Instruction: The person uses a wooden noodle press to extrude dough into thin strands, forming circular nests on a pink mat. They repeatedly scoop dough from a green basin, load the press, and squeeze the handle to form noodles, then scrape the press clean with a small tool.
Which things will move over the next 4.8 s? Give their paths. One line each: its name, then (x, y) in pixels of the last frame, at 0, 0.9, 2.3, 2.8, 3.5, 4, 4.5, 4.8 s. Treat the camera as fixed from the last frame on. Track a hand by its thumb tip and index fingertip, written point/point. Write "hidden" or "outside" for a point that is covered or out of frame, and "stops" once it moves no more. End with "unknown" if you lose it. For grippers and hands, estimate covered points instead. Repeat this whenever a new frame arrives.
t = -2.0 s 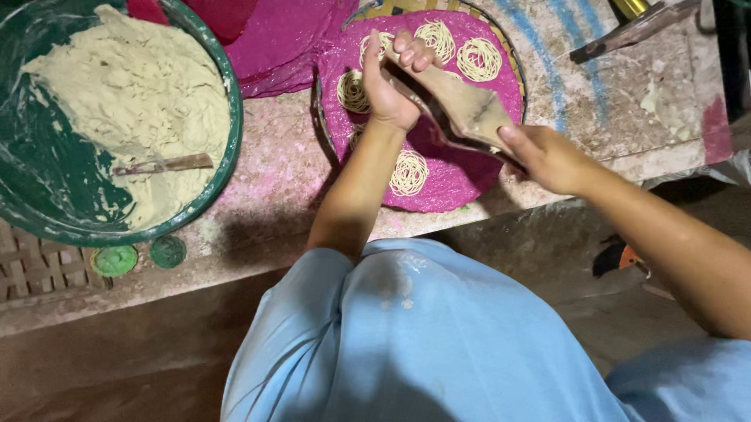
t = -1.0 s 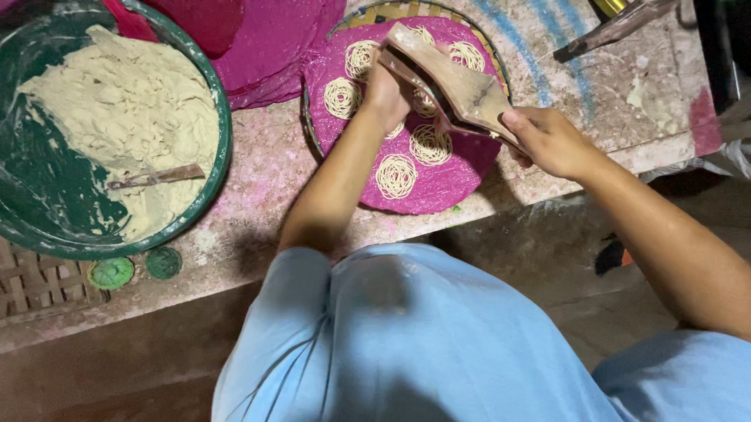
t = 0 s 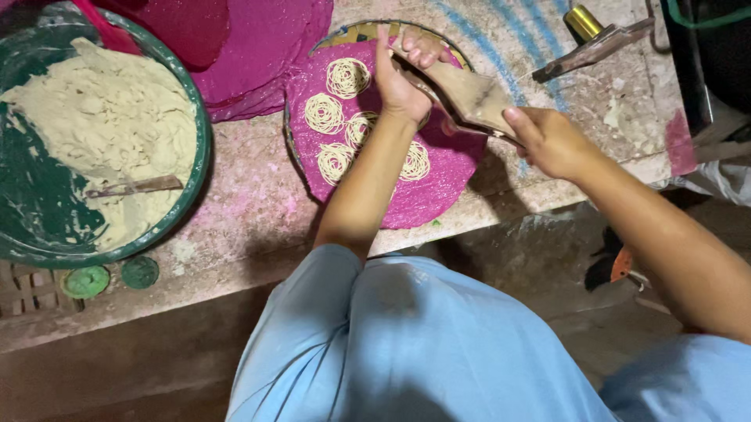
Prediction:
wooden noodle press: (467, 98) (479, 80) (214, 332) (90, 252) (132, 248) (103, 235) (110, 327) (76, 364)
round crimson mesh mat: (188, 26) (188, 26) (188, 26) (162, 4) outside (405, 122) (399, 107) (399, 107)
left hand: (375, 22)/(403, 51) (391, 9)/(415, 26) (220, 288)/(231, 247) (154, 249)/(141, 227) (156, 247)/(147, 227) (140, 220)/(129, 203) (150, 280)/(169, 257) (117, 315)/(131, 286)
right hand: (511, 113)/(511, 137) (519, 86)/(529, 112) (194, 188)/(206, 145) (136, 20)/(147, 8) (383, 25)/outside (468, 147)/(502, 134) (139, 345)/(163, 295) (90, 383)/(68, 322)

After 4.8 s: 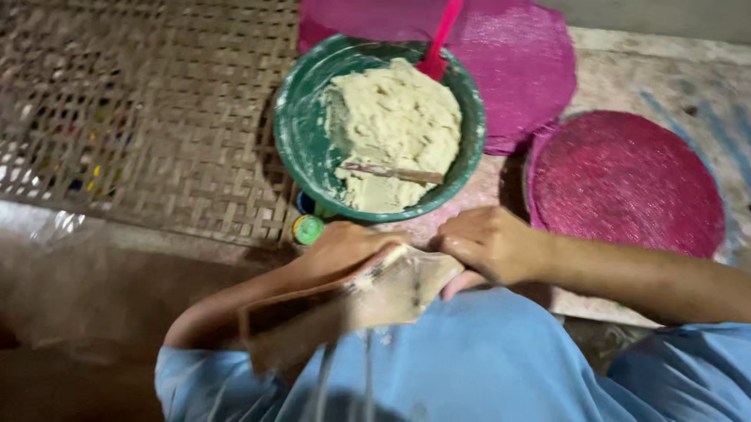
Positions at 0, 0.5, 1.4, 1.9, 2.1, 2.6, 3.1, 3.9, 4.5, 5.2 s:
wooden noodle press: (381, 287) (400, 247) (387, 165) (394, 168) (384, 160) (301, 142) (308, 146) (376, 146) (377, 138) (376, 146)
small wooden spatula: (393, 172) (393, 172) hidden hidden hidden (375, 156) (385, 167) (434, 139) (414, 129) (396, 154)
left hand: (397, 263)/(412, 244) (376, 207)/(380, 212) (384, 207)/(389, 197) (388, 210)/(390, 193) (381, 194)/(381, 179) (328, 154)/(304, 139) (329, 158)/(310, 144) (392, 165)/(380, 121) (389, 159)/(382, 137) (384, 165)/(380, 141)
right hand: (443, 303)/(430, 249) (495, 257)/(504, 243) (464, 148)/(436, 156) (471, 167)/(437, 172) (484, 171)/(451, 157) (407, 173)/(393, 155) (407, 184)/(402, 177) (459, 140)/(452, 129) (456, 124)/(450, 123) (434, 160)/(425, 153)

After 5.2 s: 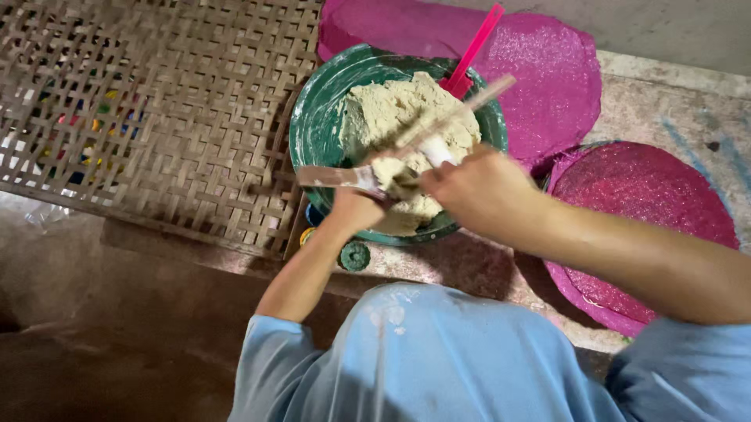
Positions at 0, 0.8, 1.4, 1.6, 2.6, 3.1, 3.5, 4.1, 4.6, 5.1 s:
wooden noodle press: (393, 164) (360, 116) (312, 87) (375, 115) (707, 251) (700, 261) (672, 247) (666, 248) (670, 235) (676, 221)
small wooden spatula: (417, 179) (403, 164) (410, 185) stops
left hand: (400, 185)/(397, 159) (377, 127)/(355, 92) (332, 106)/(317, 82) (385, 159)/(386, 145) (672, 278)/(681, 243) (630, 189)/(664, 170) (607, 168)/(629, 158) (593, 159)/(610, 161) (591, 164)/(600, 205) (570, 260)/(585, 231)
right hand: (457, 191)/(448, 183) (421, 188)/(412, 156) (427, 202)/(414, 176) (466, 175)/(472, 117) outside/(721, 257) outside/(687, 320) (711, 289)/(684, 324) (708, 285)/(684, 324) (727, 271)/(690, 293) (733, 263)/(680, 284)

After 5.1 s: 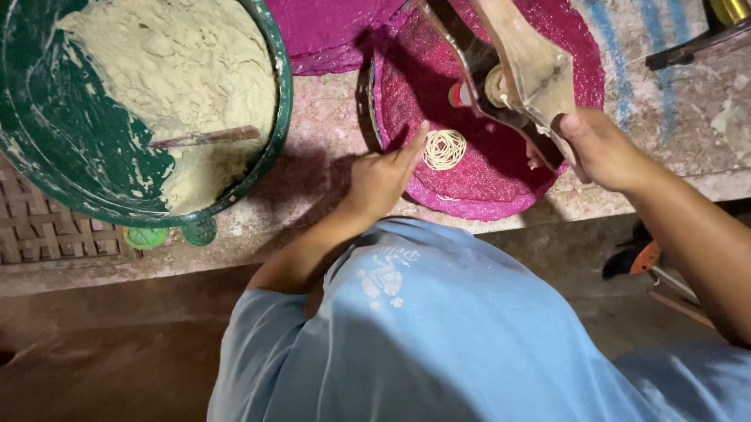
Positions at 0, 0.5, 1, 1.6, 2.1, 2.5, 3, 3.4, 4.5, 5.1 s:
wooden noodle press: (519, 76) (471, 70) (448, 43) (465, 36) (505, 8) (492, 5) outside outside outside outside
left hand: (421, 158)/(422, 122) outside outside outside (406, 104)/(405, 52) outside outside outside outside outside
right hand: (570, 118)/(538, 149) (526, 84)/(520, 126) (499, 65)/(513, 108) (510, 61)/(514, 91) (552, 39)/(531, 80) (544, 19)/(539, 73) outside/(542, 41) outside/(548, 38) outside/(568, 61) outside/(587, 4)

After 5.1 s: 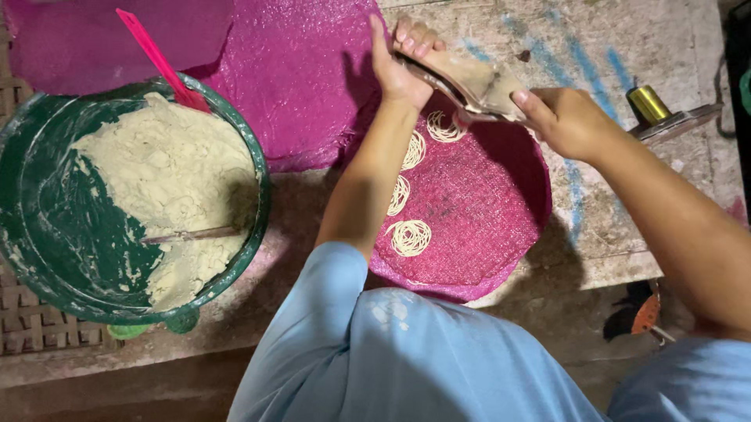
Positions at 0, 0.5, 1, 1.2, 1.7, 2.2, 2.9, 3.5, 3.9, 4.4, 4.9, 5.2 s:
wooden noodle press: (472, 87) (480, 73) (502, 52) (522, 52) (404, 366) (253, 348) (90, 229) (63, 235) (42, 257) (41, 258) (46, 262) (147, 226)
small wooden spatula: (192, 234) (192, 234) (192, 234) (192, 234) (192, 234) (192, 234) (192, 234) (192, 234) (175, 227) (237, 235) (184, 243) (164, 246)
left hand: (364, 11)/(397, 39) outside/(401, 22) (447, 51)/(450, 66) (429, 111)/(440, 65) (417, 354)/(445, 328) (206, 327)/(223, 304) (134, 256)/(124, 244) (102, 238)/(27, 225) (79, 248)/(0, 240) (78, 249)/outside (91, 262)/outside (170, 241)/(172, 210)
right hand: (512, 92)/(522, 117) (518, 82)/(527, 104) (533, 76)/(534, 102) (551, 86)/(552, 109) (477, 385)/(501, 310) (375, 413)/(383, 379) (125, 262)/(82, 237) (129, 251)/(77, 241) (223, 224)/(193, 214) (251, 245)/(262, 240) (167, 260)/(158, 252) (158, 263)/(158, 251)

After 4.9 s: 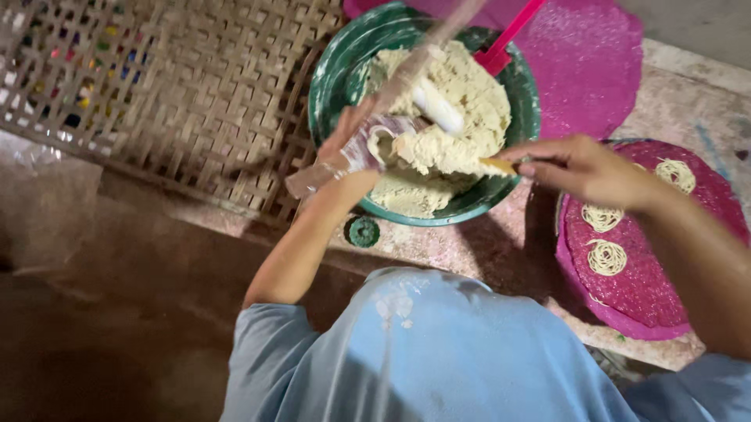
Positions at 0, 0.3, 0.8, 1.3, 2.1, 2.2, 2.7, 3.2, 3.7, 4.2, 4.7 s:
wooden noodle press: (381, 127) (427, 140) (425, 136) (423, 124) (382, 94) (387, 85) (379, 69) (551, 194) (644, 303) outside outside
small wooden spatula: (493, 164) (447, 160) (436, 159) (436, 146) (451, 110) (432, 136) (433, 137) (383, 155) stops
round crimson mesh mat: (655, 232) (655, 232) (655, 232) (655, 232) (655, 232) (655, 232) (655, 232) (655, 232) (655, 232) (648, 231) (611, 222)
round woven tray lined with pink mesh: (649, 240) (649, 240) (649, 240) (649, 240) (649, 240) (649, 240) (649, 240) (649, 240) (649, 240) (643, 235) (605, 222)
left hand: (400, 145)/(376, 93) (442, 160)/(451, 137) (440, 165)/(447, 133) (430, 160)/(426, 118) (405, 121)/(397, 76) (404, 108)/(394, 63) (396, 78)/(384, 24) (487, 232)/(511, 203) (603, 293)/(623, 262) (607, 234)/(602, 183) (560, 172)/(568, 150)
right hand: (509, 168)/(485, 159) (474, 169)/(475, 160) (469, 168)/(462, 155) (478, 159)/(472, 147) (477, 148)/(468, 112) (444, 159)/(437, 124) (451, 157)/(443, 129) (674, 192)/(692, 110) (687, 352)/outside outside/(733, 329) outside

